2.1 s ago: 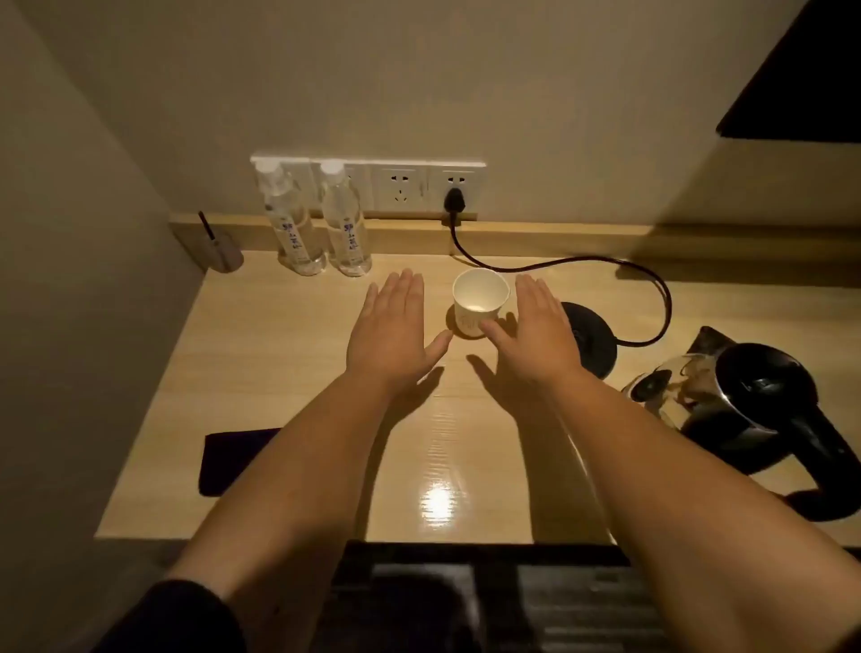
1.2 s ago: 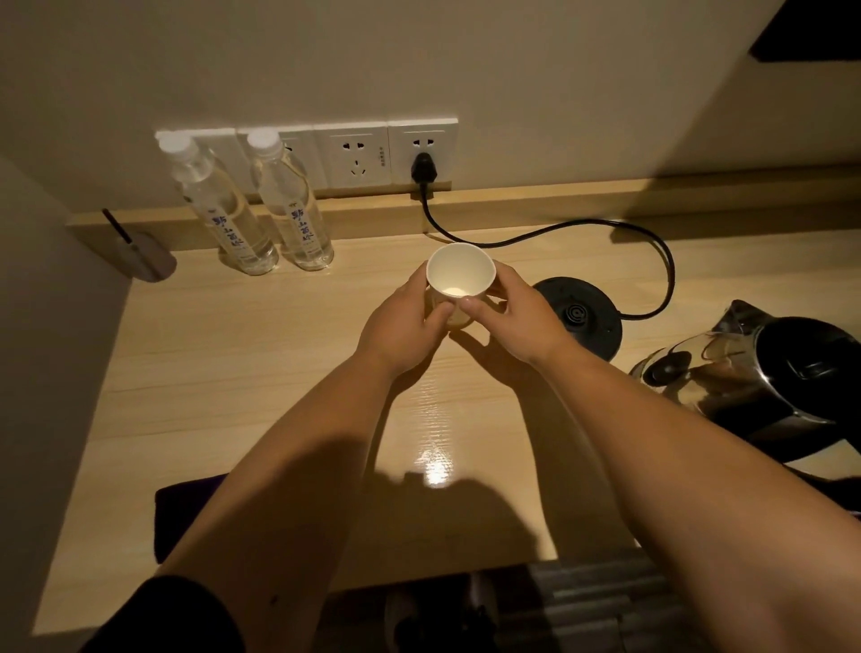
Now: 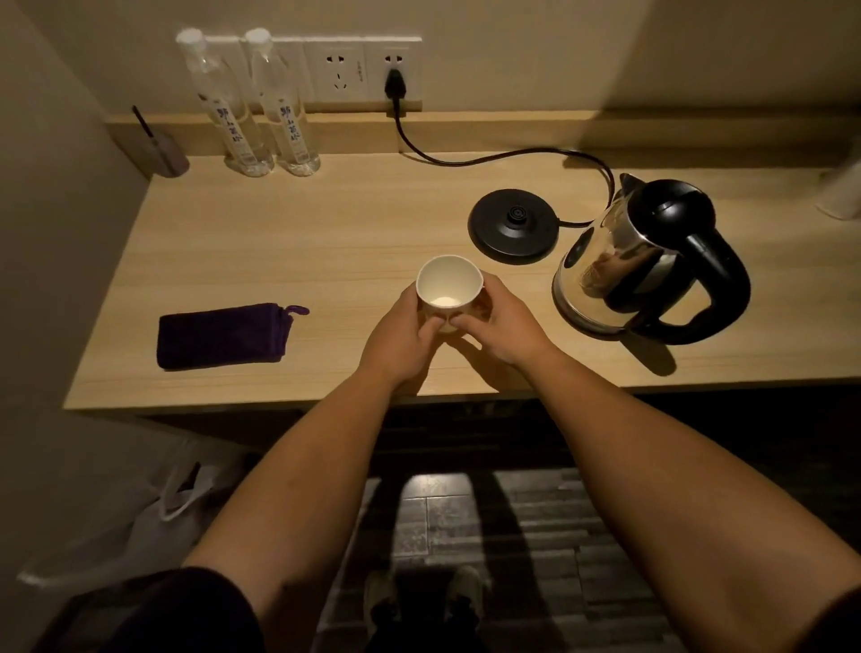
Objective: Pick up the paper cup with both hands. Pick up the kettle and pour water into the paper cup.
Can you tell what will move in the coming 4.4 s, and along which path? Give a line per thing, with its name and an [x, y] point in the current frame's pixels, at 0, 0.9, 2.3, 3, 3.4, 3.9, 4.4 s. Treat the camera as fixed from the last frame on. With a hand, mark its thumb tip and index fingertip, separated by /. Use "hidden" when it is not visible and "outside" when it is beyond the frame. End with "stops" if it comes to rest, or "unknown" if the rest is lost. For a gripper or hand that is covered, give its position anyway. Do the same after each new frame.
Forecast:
steel electric kettle with black handle: [643, 263] [643, 263] [570, 284] [574, 266] [578, 265] [583, 257] [587, 255]
left hand: [439, 314]/[426, 278] [461, 323]/[433, 275] [459, 319]/[431, 277] stops
right hand: [451, 319]/[467, 271] [701, 268]/[766, 216] [568, 256]/[573, 221] [532, 238]/[540, 199] [531, 235]/[540, 198] [534, 225]/[538, 185] [532, 226]/[537, 187]

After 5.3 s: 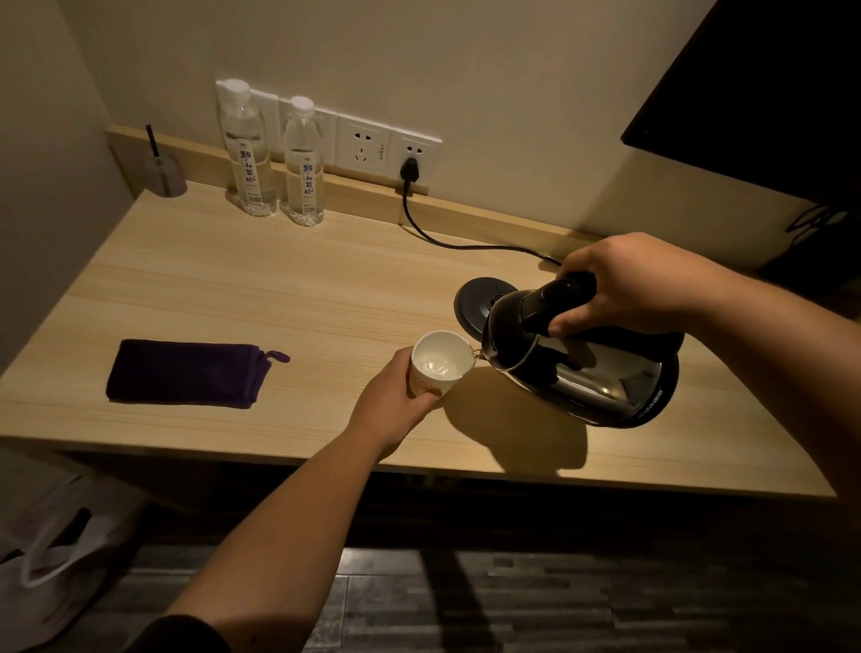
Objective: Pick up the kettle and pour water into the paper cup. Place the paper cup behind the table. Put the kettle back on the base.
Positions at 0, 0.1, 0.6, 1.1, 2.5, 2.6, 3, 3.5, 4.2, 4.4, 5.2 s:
white paper cup: [440, 362] [440, 363] [441, 361] [443, 362] [441, 358] [436, 347] [416, 271] [404, 230] stops
steel electric kettle with black handle: [579, 354] [579, 355] [566, 358] [607, 363] [623, 358] stops
left hand: [441, 391]/[422, 348] [441, 391]/[424, 348] [441, 391]/[424, 346] [443, 392]/[426, 350] [450, 385]/[432, 339] [441, 376]/[427, 334] [414, 296]/[404, 259] [407, 250]/[393, 219] [398, 265]/[383, 225] [388, 279]/[369, 250] [442, 389]/[427, 347]
right hand: [545, 323]/[549, 288] [547, 325]/[550, 291] [567, 328]/[571, 298] [673, 364]/[681, 358] [446, 383]/[450, 349] [443, 373]/[444, 339] [422, 294]/[426, 265] [407, 246]/[413, 222] [417, 265]/[434, 231] [432, 266]/[444, 238] [649, 350]/[659, 312]

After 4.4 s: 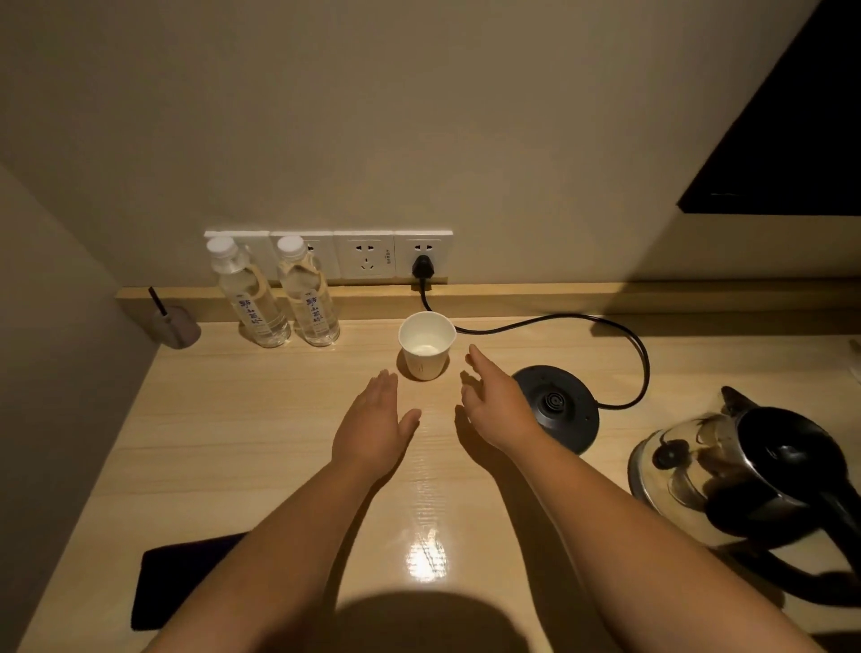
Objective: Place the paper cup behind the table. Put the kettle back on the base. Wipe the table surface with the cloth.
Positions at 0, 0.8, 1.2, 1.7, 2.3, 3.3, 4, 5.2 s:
steel electric kettle with black handle: [744, 478] [744, 478] [727, 474] [724, 471] [633, 391] [561, 368] [555, 377] [555, 377]
purple cloth: [182, 576] [182, 576] [182, 576] [182, 576] [182, 576] [182, 576] [182, 576] [204, 566]
left hand: [418, 405]/[392, 369] [503, 540]/[476, 480] [502, 540]/[472, 479] [502, 543]/[471, 480] [501, 540]/[473, 479] [499, 538]/[473, 477] [502, 542]/[469, 479] [51, 640]/outside
right hand: [465, 384]/[473, 343] [786, 516]/[787, 453] [815, 535]/[844, 517] [818, 532]/[846, 517] [727, 444]/[748, 424] [630, 403]/[647, 375] [571, 543]/[574, 470] [152, 652]/[169, 566]

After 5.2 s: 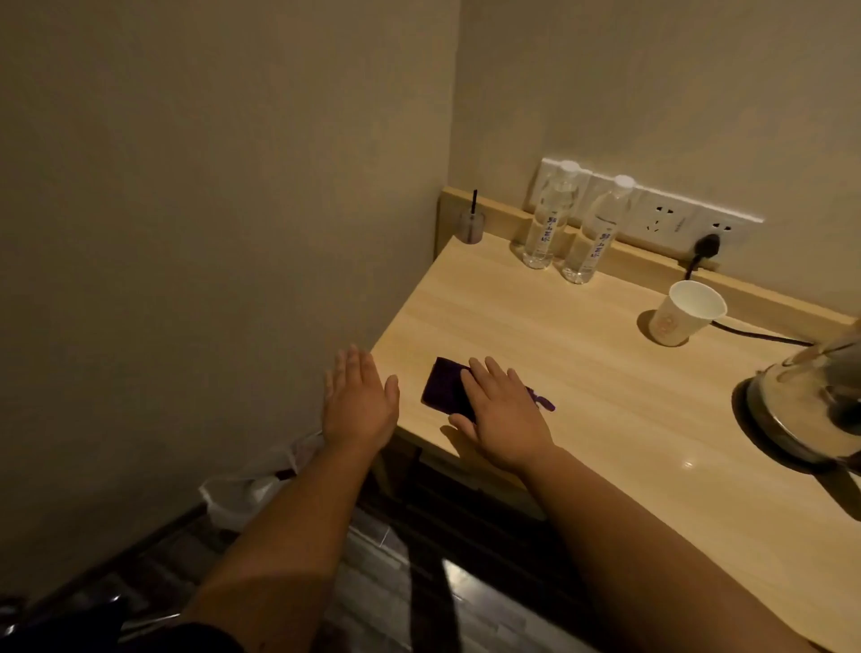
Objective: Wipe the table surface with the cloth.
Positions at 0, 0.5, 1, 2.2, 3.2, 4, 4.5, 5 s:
purple cloth: [464, 389] [485, 455] [483, 230] [549, 305] [568, 498] [587, 297] [621, 385] outside
left hand: [392, 374]/[359, 345] [372, 347]/[364, 364] [368, 351]/[363, 368] [368, 351]/[364, 367] [370, 353]/[359, 363] [456, 374]/[424, 353] stops
right hand: [451, 412]/[461, 371] [480, 507]/[452, 451] [485, 246]/[482, 234] [555, 284]/[538, 283] [551, 531]/[531, 492] [594, 309]/[584, 283] [611, 409]/[598, 379] [706, 617]/[681, 583]

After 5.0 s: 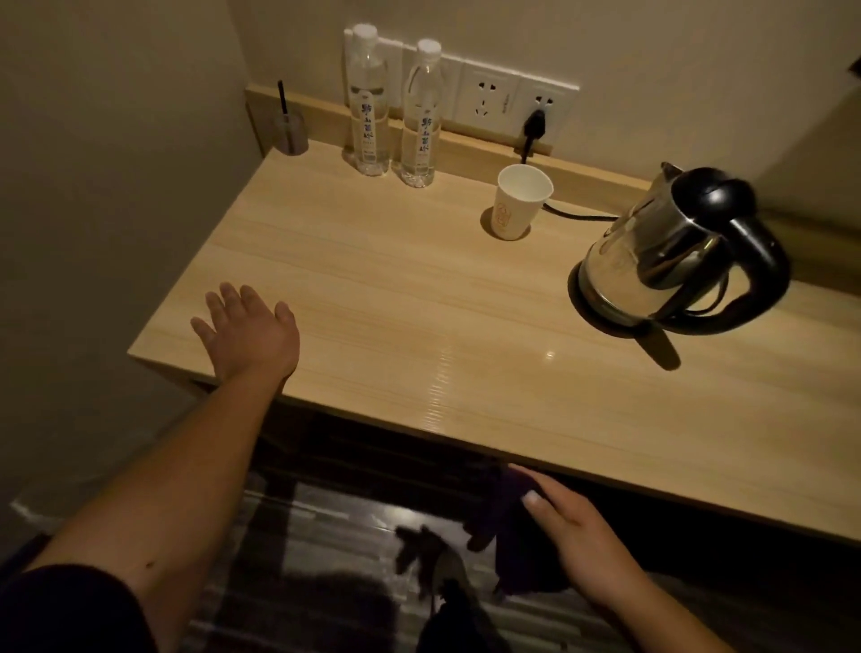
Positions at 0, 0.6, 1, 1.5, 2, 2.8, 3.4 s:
purple cloth: [518, 532] [520, 261] [537, 306] [574, 464] [491, 513] [405, 320] [376, 299]
left hand: [277, 305]/[237, 290] [275, 308]/[235, 295] [277, 308]/[235, 292] [273, 298]/[239, 291] [374, 358]/[369, 316] [350, 290]/[363, 281] [310, 327]/[341, 298]
right hand: [517, 487]/[498, 462] [518, 274]/[504, 242] [528, 329]/[519, 300] [559, 493]/[542, 449] [512, 494]/[482, 491] [447, 334]/[434, 301] [417, 317]/[416, 307]

